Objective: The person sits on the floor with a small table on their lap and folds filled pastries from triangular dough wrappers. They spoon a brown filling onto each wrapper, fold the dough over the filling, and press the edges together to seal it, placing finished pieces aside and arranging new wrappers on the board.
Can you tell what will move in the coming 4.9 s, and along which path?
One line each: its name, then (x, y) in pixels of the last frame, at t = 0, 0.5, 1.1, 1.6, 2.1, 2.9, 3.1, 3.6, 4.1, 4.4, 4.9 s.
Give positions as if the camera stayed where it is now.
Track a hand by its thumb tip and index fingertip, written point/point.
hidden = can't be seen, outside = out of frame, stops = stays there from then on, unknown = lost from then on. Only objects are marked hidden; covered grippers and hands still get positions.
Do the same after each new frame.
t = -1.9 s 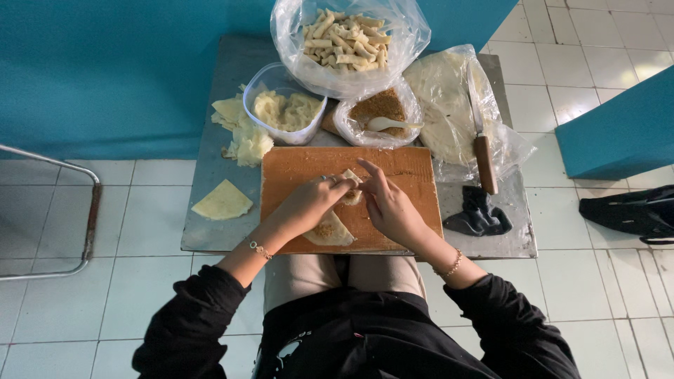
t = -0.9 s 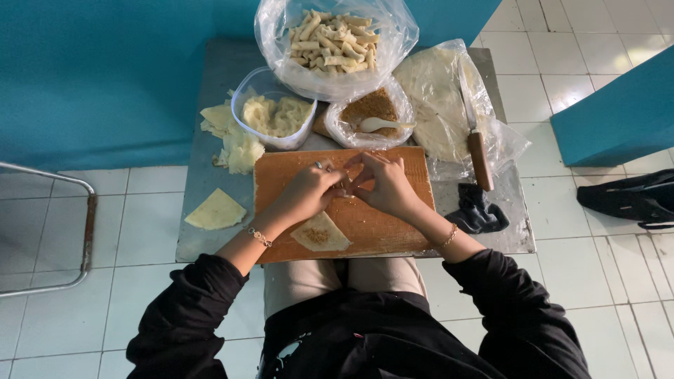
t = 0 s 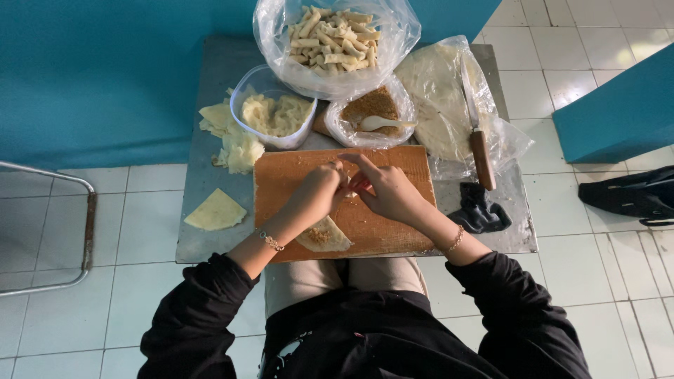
right hand: (356, 190)/(343, 153) (383, 185)/(378, 148) (376, 223)/(362, 182) (366, 206)/(366, 197) (354, 206)/(354, 196) (362, 199)/(361, 192) (363, 207)/(364, 194) (360, 200)/(362, 188) (359, 196)/(353, 189) (355, 197)/(350, 188) (358, 188)/(352, 182)

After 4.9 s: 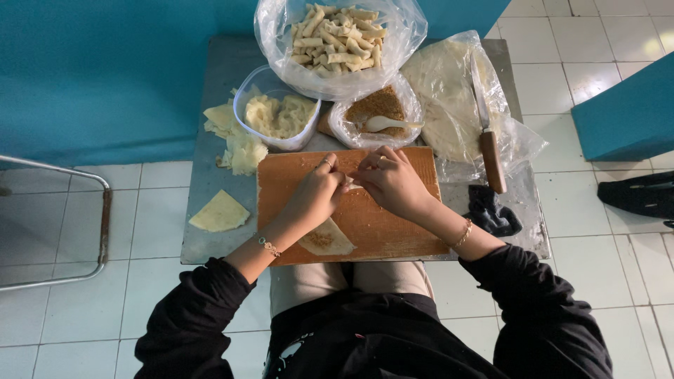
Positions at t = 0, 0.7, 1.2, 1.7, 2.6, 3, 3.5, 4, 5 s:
left hand: (342, 187)/(341, 187) (345, 188)/(337, 184) (338, 190)/(341, 185) (335, 183)/(338, 179) (317, 191)/(323, 178) (301, 244)/(289, 236) (303, 246)/(300, 242) (306, 243)/(304, 232) (309, 256)/(321, 235)
right hand: (358, 185)/(352, 179) (353, 190)/(349, 182) (356, 191)/(354, 179) (355, 190)/(348, 174) (350, 178)/(351, 168) (373, 83)/(375, 82) (366, 198)/(368, 197) (342, 256)/(350, 248) (330, 246)/(334, 217)

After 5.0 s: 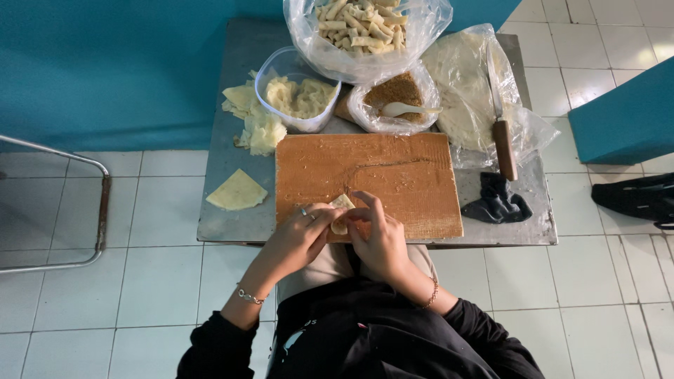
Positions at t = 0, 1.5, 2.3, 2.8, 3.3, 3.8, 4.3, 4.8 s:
left hand: (330, 229)/(344, 208) (332, 210)/(337, 198) (333, 219)/(331, 196) (333, 223)/(341, 203) (330, 224)/(339, 208) (325, 219)/(334, 203) (335, 210)/(332, 206) (333, 204)/(331, 197)
right hand: (350, 220)/(356, 191) (349, 214)/(351, 202) (348, 214)/(350, 208) (350, 222)/(360, 209) (351, 218)/(361, 197) (344, 216)/(341, 191) (345, 210)/(344, 192) (350, 210)/(350, 204)

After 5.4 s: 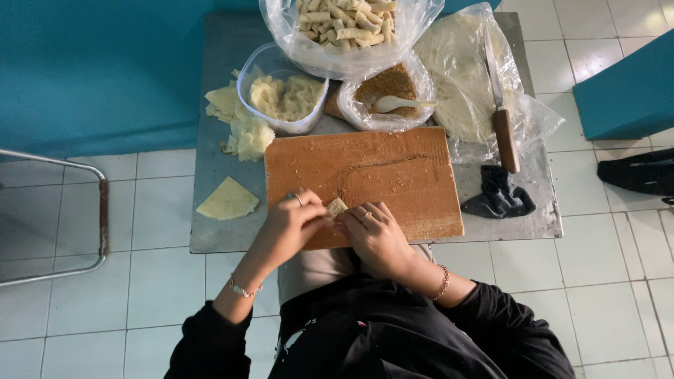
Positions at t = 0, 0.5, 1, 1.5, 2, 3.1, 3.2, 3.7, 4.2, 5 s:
filled dough wrapper: (336, 210) (335, 209) (336, 209) (337, 206) (334, 204) (338, 190) (338, 192) (340, 189) hidden hidden
stack of triangular dough wrappers: (227, 201) (227, 201) (227, 201) (227, 201) (227, 201) (227, 201) (227, 201) (227, 201) (234, 198) (359, 198)
left hand: (328, 221)/(326, 213) (332, 219)/(326, 216) (329, 210)/(323, 204) (327, 219)/(336, 201) (324, 213)/(328, 205) (335, 202)/(338, 178) (336, 203)/(337, 179) (325, 212)/(318, 192) (236, 207)/(214, 196) (368, 228)/(352, 195)
right hand: (340, 227)/(339, 220) (344, 220)/(343, 214) (342, 226)/(340, 215) (342, 222)/(341, 208) (350, 222)/(337, 203) (352, 196)/(342, 183) (351, 196)/(343, 180) (356, 191)/(349, 175) (358, 139)/(351, 115) (368, 224)/(369, 204)

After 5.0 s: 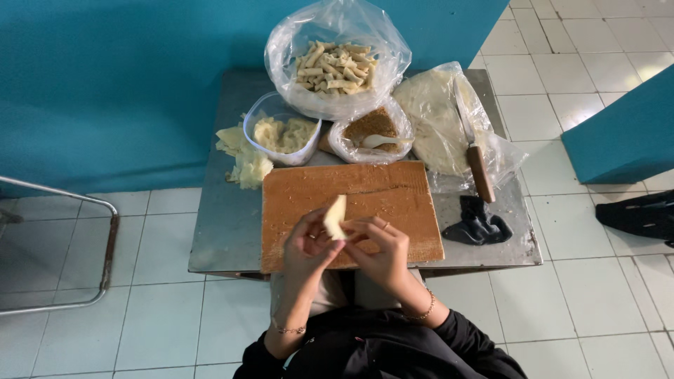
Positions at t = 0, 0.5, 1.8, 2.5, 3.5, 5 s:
stack of triangular dough wrappers: (335, 218) (351, 221) (353, 224) (315, 225) (324, 217) (326, 249)
single triangular dough wrapper: hidden hidden hidden (436, 186) (385, 213) (385, 213)
left hand: (340, 243)/(328, 214) (342, 236)/(340, 220) (352, 238)/(346, 240) (301, 231)/(296, 228) (326, 232)/(320, 220) (329, 245)/(313, 249)
right hand: (344, 242)/(344, 223) (358, 243)/(357, 232) (367, 222)/(363, 220) (427, 193)/(426, 193) (339, 248)/(336, 226) (355, 214)/(363, 225)

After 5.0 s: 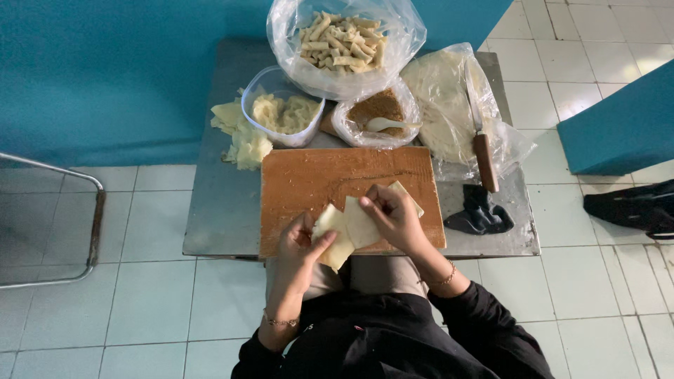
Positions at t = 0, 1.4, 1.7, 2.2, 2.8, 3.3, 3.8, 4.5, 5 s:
stack of triangular dough wrappers: (332, 236) (330, 212) (327, 218) (327, 218) (333, 224) (326, 234) (344, 240) (315, 228) (306, 236)
single triangular dough wrapper: (361, 222) (345, 173) stops
single triangular dough wrapper: hidden hidden hidden hidden hidden (345, 232) (347, 223) (383, 202) (371, 181)
left hand: (334, 231)/(317, 235) (339, 232)/(326, 216) (335, 230)/(319, 213) (339, 229)/(325, 220) (336, 239)/(325, 230) (320, 243)/(321, 219) (333, 241)/(324, 225) (308, 225)/(298, 217) (293, 226)/(286, 211)
right hand: (362, 200)/(369, 211) (345, 231)/(336, 222) (344, 233)/(333, 213) (351, 237)/(340, 189) (351, 236)/(333, 196) (368, 217)/(349, 214) (348, 232)/(353, 226) (397, 193)/(384, 193) (380, 172)/(381, 174)

